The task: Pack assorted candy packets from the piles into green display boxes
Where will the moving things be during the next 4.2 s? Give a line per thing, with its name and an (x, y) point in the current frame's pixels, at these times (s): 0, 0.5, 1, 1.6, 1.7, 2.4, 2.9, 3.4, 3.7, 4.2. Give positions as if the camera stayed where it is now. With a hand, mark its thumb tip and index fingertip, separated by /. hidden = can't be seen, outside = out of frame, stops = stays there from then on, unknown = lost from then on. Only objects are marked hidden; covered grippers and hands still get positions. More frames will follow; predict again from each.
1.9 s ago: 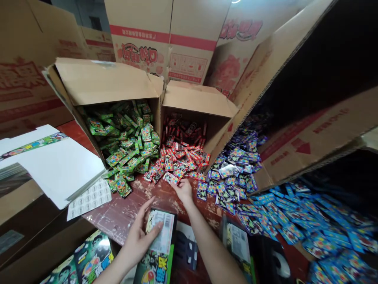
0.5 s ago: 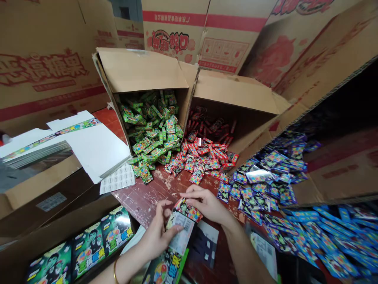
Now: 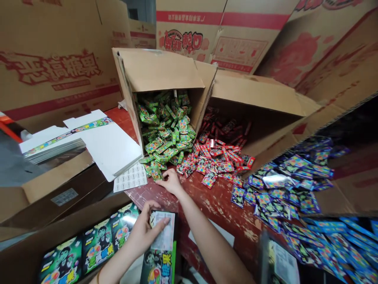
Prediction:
green display box: (159, 251) (175, 261) (169, 266) (172, 265) (171, 264) (169, 269) (170, 270) (176, 268) stops
green candy packet: (158, 175) (195, 211) (181, 217) (184, 217) (183, 217) hidden hidden hidden hidden hidden
left hand: (165, 217)/(158, 208) (185, 227)/(174, 210) (177, 220)/(173, 214) (181, 225)/(169, 205) (179, 225)/(168, 206) (177, 223)/(170, 214) (179, 217)/(178, 221) (195, 221)/(192, 223) stops
right hand: (157, 181)/(164, 177) (189, 201)/(186, 200) (189, 236)/(187, 218) (191, 232)/(200, 224) (190, 233)/(199, 224) (187, 222)/(186, 218) (187, 223)/(185, 222) (205, 216)/(206, 215) (210, 212)/(209, 213) (207, 212)/(211, 194)

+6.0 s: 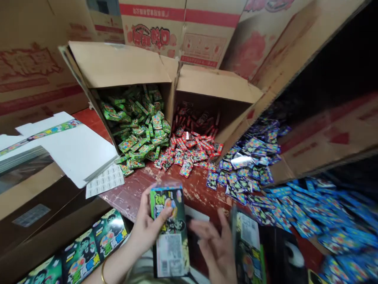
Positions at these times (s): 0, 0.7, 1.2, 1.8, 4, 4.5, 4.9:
green display box: (169, 231) (170, 257) (169, 258) (172, 256) hidden outside hidden
left hand: (172, 210)/(158, 188) (174, 218)/(173, 221) (178, 219)/(178, 218) (179, 214)/(178, 218) unknown
right hand: (196, 235)/(216, 207) (189, 236)/(208, 226) (186, 220)/(203, 204) (190, 218)/(196, 203) unknown

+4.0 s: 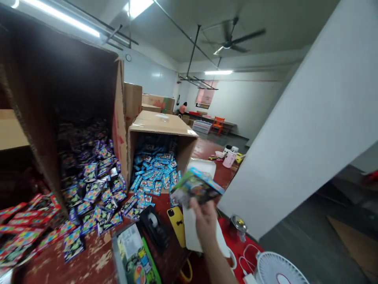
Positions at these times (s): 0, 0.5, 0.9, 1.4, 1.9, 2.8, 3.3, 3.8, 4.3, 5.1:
green display box: (136, 259) (136, 259) (136, 259) (136, 259) (132, 278) outside outside outside outside outside

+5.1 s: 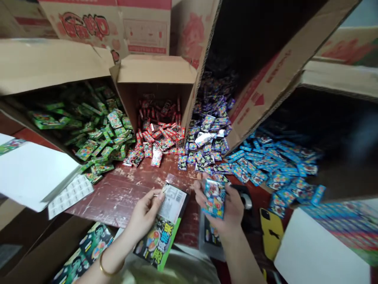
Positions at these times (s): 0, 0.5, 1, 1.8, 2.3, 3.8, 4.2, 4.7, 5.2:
green display box: (162, 226) (159, 233) (164, 232) (148, 228) (153, 221) (146, 228) (144, 225) (143, 229) (139, 228)
blue candy packet: (214, 198) (183, 186) (184, 198) hidden hidden hidden hidden hidden hidden
purple candy packet: (182, 162) (182, 162) (182, 162) (182, 162) (174, 164) hidden hidden hidden hidden
red candy packet: (157, 157) (157, 157) (157, 157) (157, 157) (157, 157) (158, 159) (156, 170) (152, 173) hidden
left hand: (165, 196)/(167, 195) (162, 204)/(169, 201) (167, 204)/(173, 203) (153, 200)/(147, 186) (150, 193)/(144, 186) (152, 200)/(149, 199) (146, 197)/(139, 192) (144, 201)/(138, 195) (142, 203)/(136, 197)
right hand: (223, 180)/(206, 177) (180, 176)/(179, 177) (176, 184)/(177, 191) (186, 170)/(179, 160) (175, 171)/(174, 163) (158, 160)/(164, 163) (159, 176)/(163, 173) (151, 171)/(157, 169) (137, 193)/(143, 193)

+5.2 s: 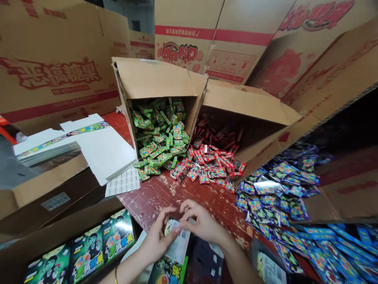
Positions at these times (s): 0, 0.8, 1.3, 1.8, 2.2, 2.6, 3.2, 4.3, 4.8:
green display box: (171, 256) (175, 265) outside (186, 282) (185, 283) (188, 280) (187, 282) (162, 218) (161, 210)
green candy packet: hidden (198, 193) (207, 211) (194, 225) (193, 232) (193, 229) hidden hidden hidden
round gray plastic stand: (207, 257) (207, 257) (207, 257) (207, 257) (207, 257) (207, 257) hidden (196, 254) (228, 231)
white sticker sheet: (216, 248) (216, 248) (216, 248) (216, 248) (216, 248) (216, 248) (216, 248) (216, 248) (219, 256)
left hand: (179, 227)/(173, 215) (181, 227)/(173, 212) (197, 239)/(189, 220) (191, 233)/(186, 217) (190, 235)/(185, 227) (188, 236)/(178, 215) (185, 231)/(184, 226) (162, 187)/(157, 181) (193, 236)/(197, 226)
right hand: (179, 214)/(183, 217) (205, 193)/(204, 189) (209, 206)/(210, 202) (198, 239)/(198, 226) (196, 242)/(202, 238) (198, 240)/(207, 238) (198, 237)/(195, 233) (191, 265)/(192, 240) (225, 230)/(228, 222)

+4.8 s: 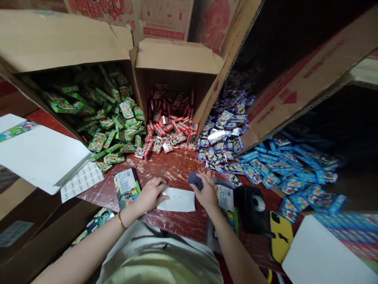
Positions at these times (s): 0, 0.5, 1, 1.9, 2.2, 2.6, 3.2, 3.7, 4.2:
white sticker sheet: (177, 200) (178, 201) (180, 211) (180, 211) (180, 211) (178, 205) (178, 203) (180, 199) (181, 198)
left hand: (170, 197)/(172, 188) (170, 190)/(168, 187) (173, 194)/(176, 187) (171, 191)/(166, 199) (168, 187)/(157, 200) (169, 186)/(165, 190) (167, 190)/(158, 200) (172, 192)/(170, 199) (176, 188)/(174, 198)
right hand: (194, 181)/(196, 175) (191, 191)/(188, 187) (190, 190)/(186, 190) (193, 191)/(191, 195) (195, 187)/(195, 196) (195, 186)/(195, 191) (201, 191)/(197, 195) (191, 202)/(187, 202) (188, 196)/(190, 200)

